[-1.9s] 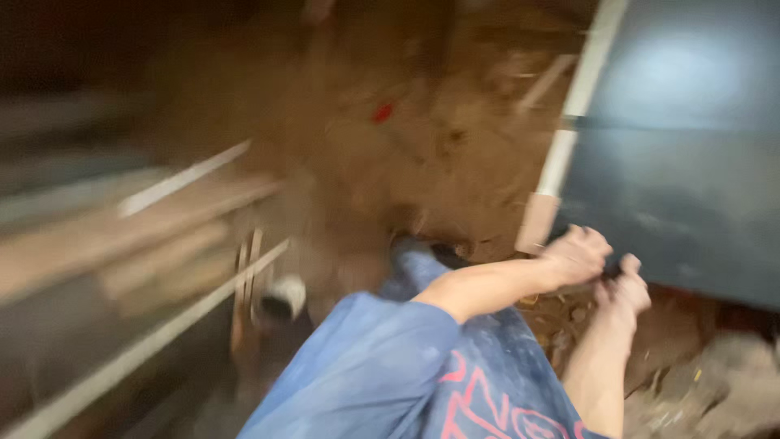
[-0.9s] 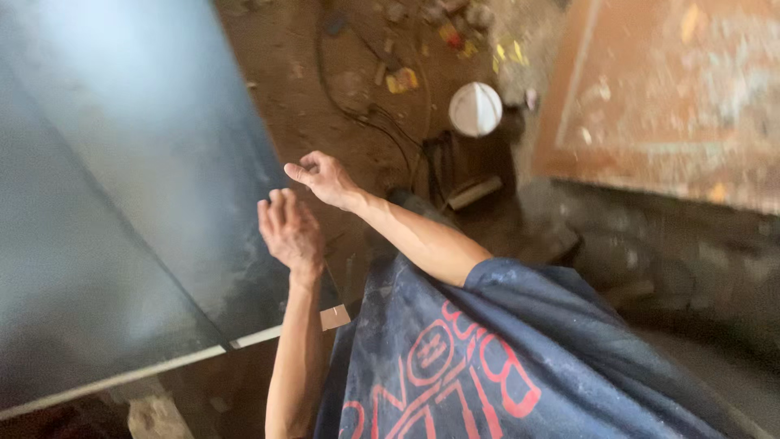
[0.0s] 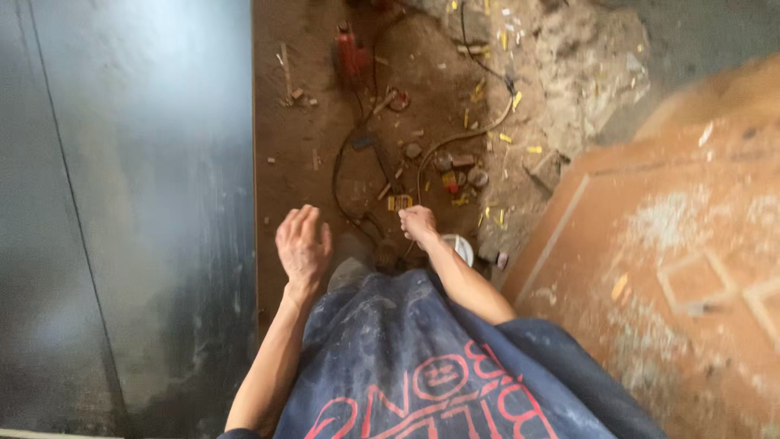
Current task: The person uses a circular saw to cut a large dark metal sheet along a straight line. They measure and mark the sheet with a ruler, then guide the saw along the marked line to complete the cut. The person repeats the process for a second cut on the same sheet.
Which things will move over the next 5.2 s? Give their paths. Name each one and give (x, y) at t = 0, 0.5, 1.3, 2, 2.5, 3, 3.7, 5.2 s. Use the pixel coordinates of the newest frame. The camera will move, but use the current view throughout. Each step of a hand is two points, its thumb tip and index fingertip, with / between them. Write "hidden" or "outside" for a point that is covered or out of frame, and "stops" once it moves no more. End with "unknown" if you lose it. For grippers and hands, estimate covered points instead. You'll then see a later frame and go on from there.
left hand: (323, 224)/(313, 208) (373, 110)/(367, 106) (400, 11)/(394, 19) (382, 7)/(378, 17) (378, 32)/(369, 41) (371, 210)/(366, 214) (230, 319)/(222, 317) (222, 350)/(231, 330)
right hand: (401, 211)/(401, 215) (462, 140)/(461, 144) outside outside outside outside outside outside

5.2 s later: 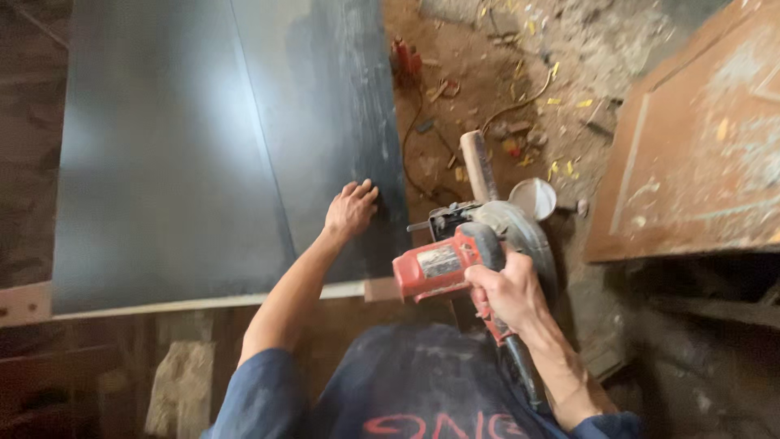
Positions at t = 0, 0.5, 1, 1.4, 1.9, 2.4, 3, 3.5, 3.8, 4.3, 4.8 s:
red and grey circular saw: (481, 254) (464, 309) (414, 301) (404, 298) (403, 293) (396, 269) (390, 240) (392, 223) (389, 222) (380, 198) (377, 179)
left hand: (373, 208)/(376, 187) (371, 190)/(372, 164) (368, 198)/(366, 156) (363, 200)/(360, 159) (364, 201)/(361, 159) (369, 200)/(366, 157) (360, 174)/(371, 153) (352, 156)/(365, 138) (347, 159)/(357, 132) (325, 141)/(353, 130) (341, 135)/(361, 106)
right hand: (471, 268)/(471, 253) (446, 326)/(450, 308) (367, 324)/(380, 310) (335, 321)/(360, 312) (339, 324)/(358, 310) (344, 304)/(365, 284) (351, 264)/(366, 245) (343, 255)/(359, 238) (328, 249)/(347, 242) (317, 231)/(335, 221) (333, 201)/(346, 188)

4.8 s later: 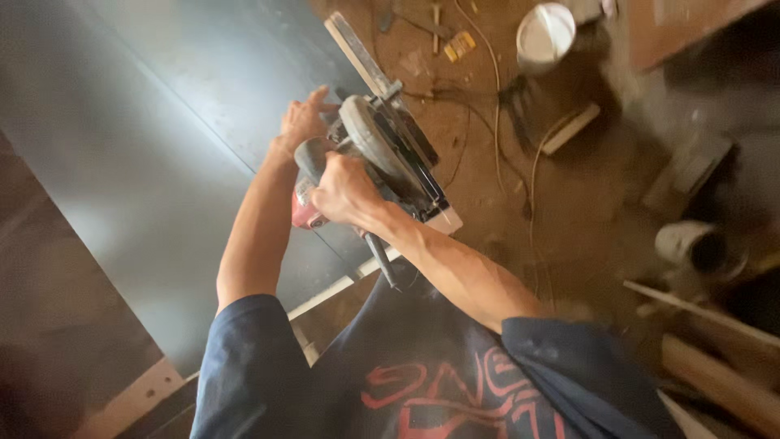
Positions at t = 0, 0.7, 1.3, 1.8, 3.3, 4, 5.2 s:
red and grey circular saw: (356, 152) (359, 134) (343, 123) (347, 123) hidden hidden (285, 96)
left hand: (318, 122)/(326, 85) (317, 98)/(330, 76) (256, 213)/(259, 211) (413, 225)/(416, 207) (418, 225)/(415, 212) (432, 185)/(414, 169) (442, 192)/(415, 170)
right hand: (316, 187)/(326, 171) (312, 170)/(320, 145) (309, 148)/(317, 152) (307, 144)/(317, 151) unknown

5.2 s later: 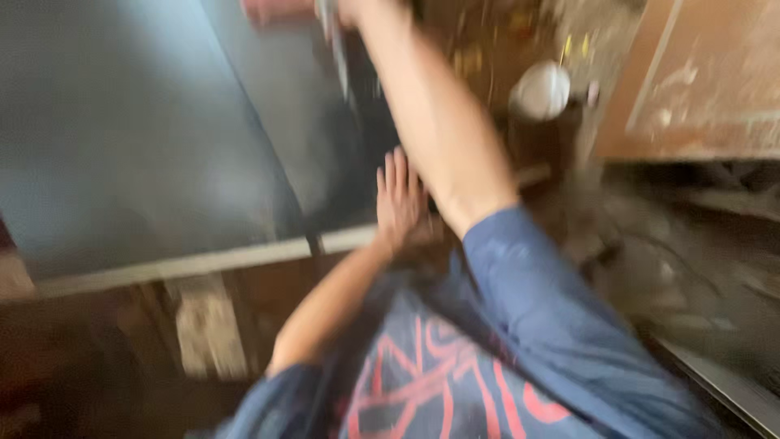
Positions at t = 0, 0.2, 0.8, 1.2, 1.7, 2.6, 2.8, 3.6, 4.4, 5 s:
red and grey circular saw: (314, 15) (318, 6) outside outside outside stops
large dark sheet: (213, 128) (213, 128) (213, 128) (213, 128) (213, 128) (213, 128) (213, 128) outside outside outside
left hand: (424, 189)/(409, 158) (420, 180)/(411, 150) (414, 178)/(412, 145) (410, 171)/(410, 150) (407, 164)/(404, 149) outside outside outside outside outside

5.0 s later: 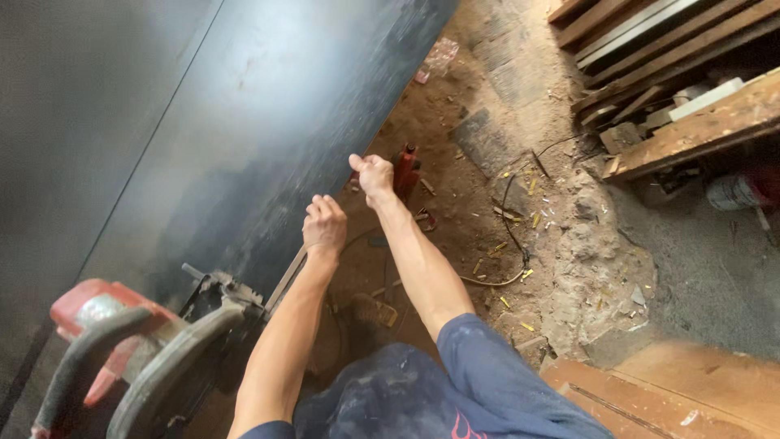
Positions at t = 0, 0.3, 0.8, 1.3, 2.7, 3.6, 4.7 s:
red and grey circular saw: (152, 354) (152, 354) (152, 354) (152, 354) (149, 350) (158, 340) (189, 301)
large dark sheet: (189, 128) (188, 120) outside stops
left hand: (328, 209)/(322, 198) (331, 209)/(323, 201) (229, 424)/(199, 423) outside outside outside/(157, 431) (159, 436)/(174, 401)
right hand: (352, 156)/(357, 164) (352, 154)/(355, 162) (349, 215)/(349, 218) outside/(133, 414) (102, 325)/(121, 324) (125, 317)/(121, 324) (157, 273)/(156, 275)

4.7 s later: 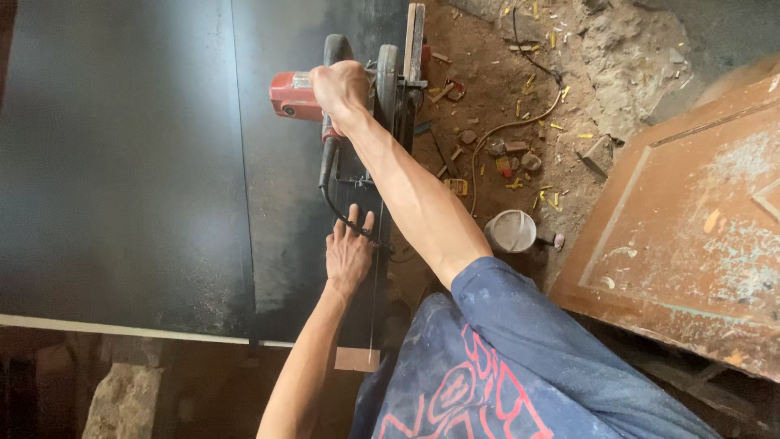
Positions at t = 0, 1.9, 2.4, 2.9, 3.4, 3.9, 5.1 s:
red and grey circular saw: (356, 98) hidden hidden outside outside outside outside
left hand: (371, 244)/(370, 212) (393, 212)/(381, 181) (393, 212)/(383, 179) (397, 216)/(384, 180) (402, 184)/(379, 155) (402, 164)/(378, 118) (384, 99)/(379, 70)

